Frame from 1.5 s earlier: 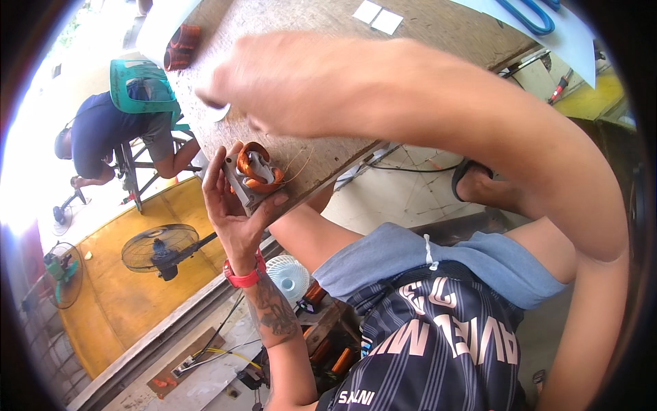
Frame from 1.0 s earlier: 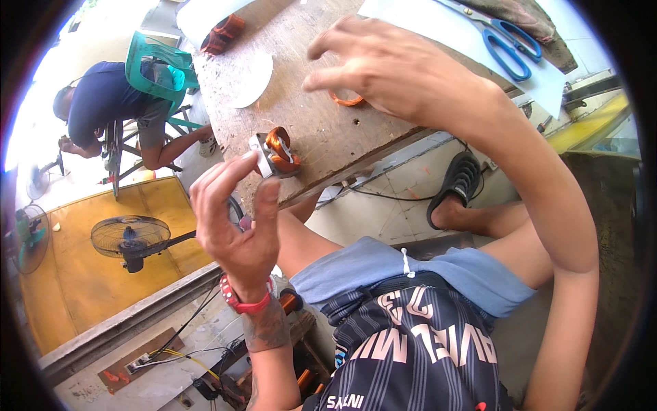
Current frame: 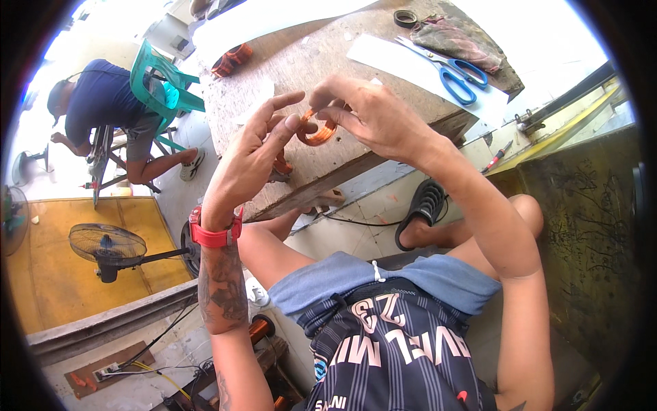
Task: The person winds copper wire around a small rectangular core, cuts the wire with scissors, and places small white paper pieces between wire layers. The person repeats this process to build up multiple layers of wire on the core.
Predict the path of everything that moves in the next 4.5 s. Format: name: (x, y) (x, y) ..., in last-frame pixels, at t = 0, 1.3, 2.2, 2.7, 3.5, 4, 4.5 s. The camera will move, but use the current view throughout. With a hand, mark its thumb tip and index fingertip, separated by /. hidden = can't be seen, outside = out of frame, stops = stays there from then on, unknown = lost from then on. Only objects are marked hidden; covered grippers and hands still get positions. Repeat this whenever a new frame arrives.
copper wire coil ring: (317, 126) (317, 134) (309, 130) (312, 136) (315, 141) (315, 143) (307, 139)
left hand: (295, 118)/(299, 100) (305, 139)/(303, 117) (302, 131)/(306, 114) (296, 134)/(302, 116) (297, 135)/(305, 118) (303, 138)/(312, 121) (299, 156)/(286, 137)
right hand: (326, 111)/(319, 100) (321, 129)/(322, 116) (318, 141)/(320, 128) (320, 138)/(321, 117) (340, 126)/(345, 120) (315, 159)/(313, 153) (319, 146)/(307, 151)

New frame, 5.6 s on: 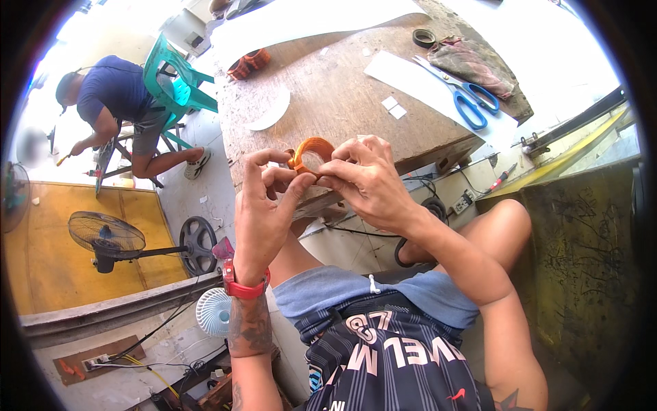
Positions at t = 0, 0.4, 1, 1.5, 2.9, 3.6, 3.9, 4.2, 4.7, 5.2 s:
copper wire coil ring: (314, 157) (311, 157) (313, 152) (319, 167) (325, 169) (327, 167) (323, 170) (326, 169) (343, 159) (316, 161)
left hand: (306, 180)/(278, 160) (298, 175)/(275, 157) (315, 203)/(298, 178) (299, 158)/(307, 142) (301, 164)/(302, 148) (317, 198)/(293, 180) (314, 197)/(283, 178) (318, 193)/(290, 176) (343, 197)/(300, 160) (251, 209)/(250, 197)
right hand: (324, 185)/(320, 173) (320, 185)/(316, 172) (317, 174)/(310, 167) (327, 188)/(321, 175) (334, 188)/(323, 176) (336, 192)/(327, 178) (333, 195)/(324, 184) (335, 194)/(326, 180) (350, 178)/(344, 166) (334, 176)/(324, 167)

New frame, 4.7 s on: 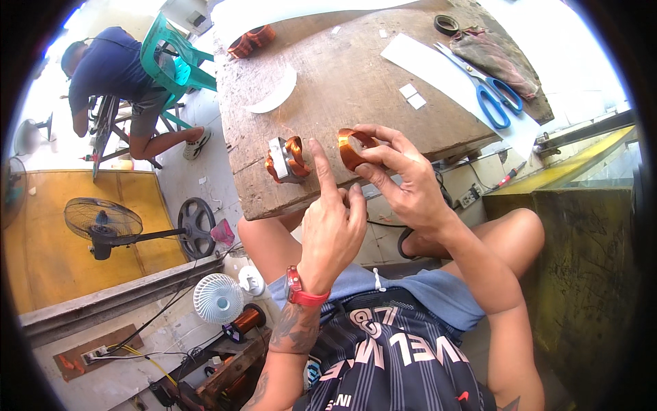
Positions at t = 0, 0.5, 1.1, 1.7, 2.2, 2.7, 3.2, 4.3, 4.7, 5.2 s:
metal stator core with copper windings: (286, 160) (286, 160) (287, 160) (278, 165) (279, 165) (276, 166) (275, 168) (283, 166) stops
copper wire coil ring: (355, 149) (324, 149) (310, 131) (296, 127) (288, 128) (287, 128) (287, 129) (283, 138) stops
left hand: (352, 190)/(306, 147) (251, 199)/(250, 186) (245, 192)/(235, 177) (244, 198)/(242, 185) (249, 195)/(253, 182) (247, 195)/(254, 180) (248, 198)/(257, 181) (257, 195)/(259, 186) (259, 191)/(263, 182) (258, 190)/(259, 178)
right hand: (361, 171)/(356, 158) (343, 167)/(332, 157) (317, 145)/(308, 132) (304, 138)/(296, 133) (295, 137)/(288, 136) (295, 136)/(288, 138) (294, 136)/(288, 137) (282, 131)/(277, 149) (282, 128)/(275, 144) (285, 130)/(277, 151)

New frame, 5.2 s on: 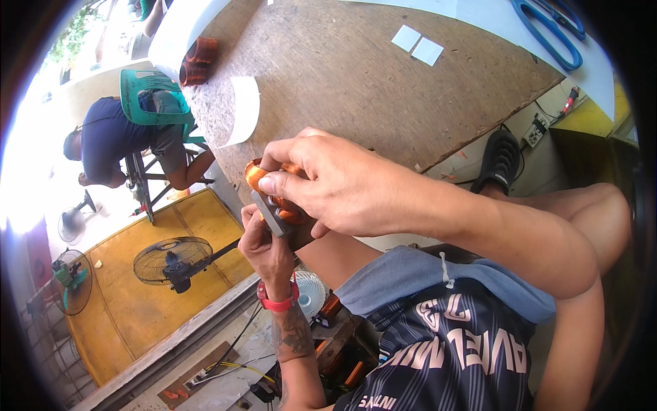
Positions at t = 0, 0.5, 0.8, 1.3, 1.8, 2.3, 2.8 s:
copper wire coil ring: (268, 176) (268, 176) (278, 162) (299, 181) (293, 193) stops
right hand: (259, 178)/(271, 191) (259, 177)/(270, 188) (286, 174)/(286, 161) (334, 202)/(321, 186) (332, 205)/(330, 192) (323, 206)/(322, 192) (326, 209)/(324, 194)

